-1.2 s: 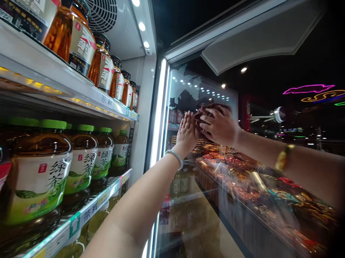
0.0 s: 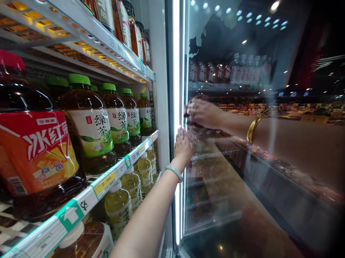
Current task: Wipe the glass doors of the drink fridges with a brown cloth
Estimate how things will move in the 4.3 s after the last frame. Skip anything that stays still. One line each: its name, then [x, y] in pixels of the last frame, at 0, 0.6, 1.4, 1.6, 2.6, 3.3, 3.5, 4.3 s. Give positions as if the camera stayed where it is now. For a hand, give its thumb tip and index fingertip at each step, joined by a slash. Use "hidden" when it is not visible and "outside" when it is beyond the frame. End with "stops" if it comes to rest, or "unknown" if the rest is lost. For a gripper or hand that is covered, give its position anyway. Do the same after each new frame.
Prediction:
brown cloth: [195, 110] [207, 112] [227, 137] [252, 140] outside hidden hidden hidden
left hand: [188, 142]/[184, 127] [192, 139]/[194, 125] [213, 149]/[211, 133] [224, 153]/[223, 135] [332, 217]/[331, 182] outside outside outside
right hand: [194, 118]/[189, 119] [205, 122]/[199, 120] [222, 151]/[214, 146] [244, 158]/[234, 152] outside outside outside unknown

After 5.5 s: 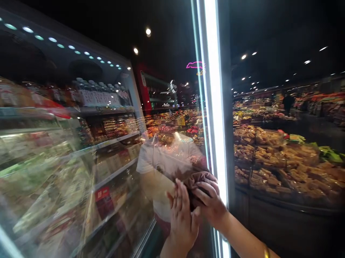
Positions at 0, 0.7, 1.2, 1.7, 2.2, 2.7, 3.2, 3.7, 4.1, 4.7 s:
brown cloth: [201, 186] [234, 202] [231, 218] [228, 233] [204, 231] [191, 239] [173, 241] [163, 230] [176, 206] [169, 208]
left hand: [194, 207]/[186, 188] [213, 199]/[199, 177] [214, 222]/[208, 198] [211, 246]/[205, 219] outside/[191, 232] outside/[179, 229] outside/[151, 230] outside/[140, 232] outside/[148, 238] [182, 219]/[180, 213]
right hand: [196, 193]/[192, 188] [231, 204]/[226, 212] unknown

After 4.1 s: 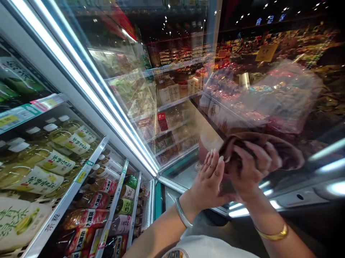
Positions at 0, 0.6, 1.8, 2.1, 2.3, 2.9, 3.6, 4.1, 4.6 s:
brown cloth: [259, 150] [238, 147] [194, 146] [183, 139] [171, 135] [146, 131] [154, 143] [147, 142] [144, 144]
left hand: [239, 199]/[218, 159] [251, 162]/[255, 158] [199, 156]/[199, 155] [187, 148]/[185, 139] [176, 143]/[173, 135] [154, 138]/[145, 128] [156, 148]/[151, 140] [150, 146]/[145, 140] [147, 148]/[144, 143]
right hand: [235, 156]/[237, 150] [272, 176]/[271, 163] [203, 155]/[197, 145] [192, 153]/[184, 144] [189, 155]/[180, 145] [172, 149]/[163, 140] [164, 151]/[156, 141] [156, 152]/[149, 142] [157, 152]/[148, 143]

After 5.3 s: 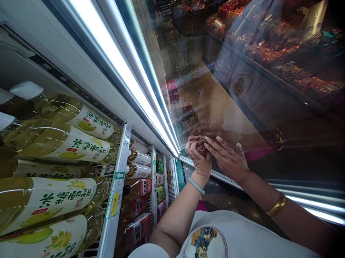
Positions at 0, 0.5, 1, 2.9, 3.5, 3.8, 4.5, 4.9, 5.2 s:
brown cloth: [199, 145] [200, 147] hidden [318, 193] [328, 193] [330, 201] [303, 190] [319, 193] [332, 198]
right hand: [217, 154]/[205, 145] [217, 157]/[207, 148] [228, 166]/[220, 156] [296, 193]/[311, 195] [300, 188]/[314, 193] [302, 187]/[321, 195] [294, 186]/[307, 193] [306, 189]/[328, 200] [317, 190]/outside

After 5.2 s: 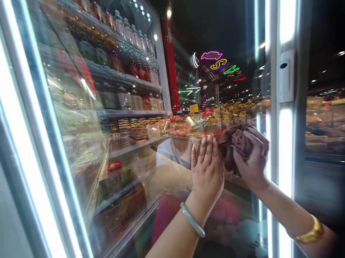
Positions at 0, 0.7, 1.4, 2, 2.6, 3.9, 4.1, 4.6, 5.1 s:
brown cloth: [238, 145] [200, 165] [186, 146] [155, 157] [144, 172] [86, 170] [87, 209] [101, 223] [118, 231]
left hand: [216, 160]/[216, 141] [183, 160]/[180, 142] [160, 165]/[157, 148] [149, 167]/[143, 151] [132, 170]/[126, 153] [86, 193]/[82, 176] [94, 208]/[87, 192] [102, 219]/[90, 203] [122, 224]/[111, 210]
right hand: [232, 151]/[244, 134] [201, 173]/[196, 165] [186, 154]/[185, 141] [155, 162]/[149, 151] [146, 180]/[135, 176] [86, 183]/[75, 176] [90, 220]/[82, 219] [103, 238]/[92, 239] [122, 245]/[110, 246]

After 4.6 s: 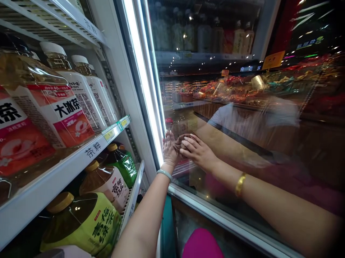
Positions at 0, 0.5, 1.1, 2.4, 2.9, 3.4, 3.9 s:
brown cloth: [184, 144] [199, 152] [203, 154] [256, 186] [285, 197] [316, 208] outside
left hand: [178, 144]/[172, 132] [192, 152]/[187, 139] [192, 153]/[187, 141] [223, 170]/[214, 155] [242, 187]/[241, 171] [267, 202]/[266, 182] [335, 245]/outside
right hand: [187, 153]/[181, 150] [203, 161]/[195, 158] [205, 163]/[197, 157] [262, 196]/[248, 186] [285, 205]/[277, 196] [303, 213]/[303, 206] outside

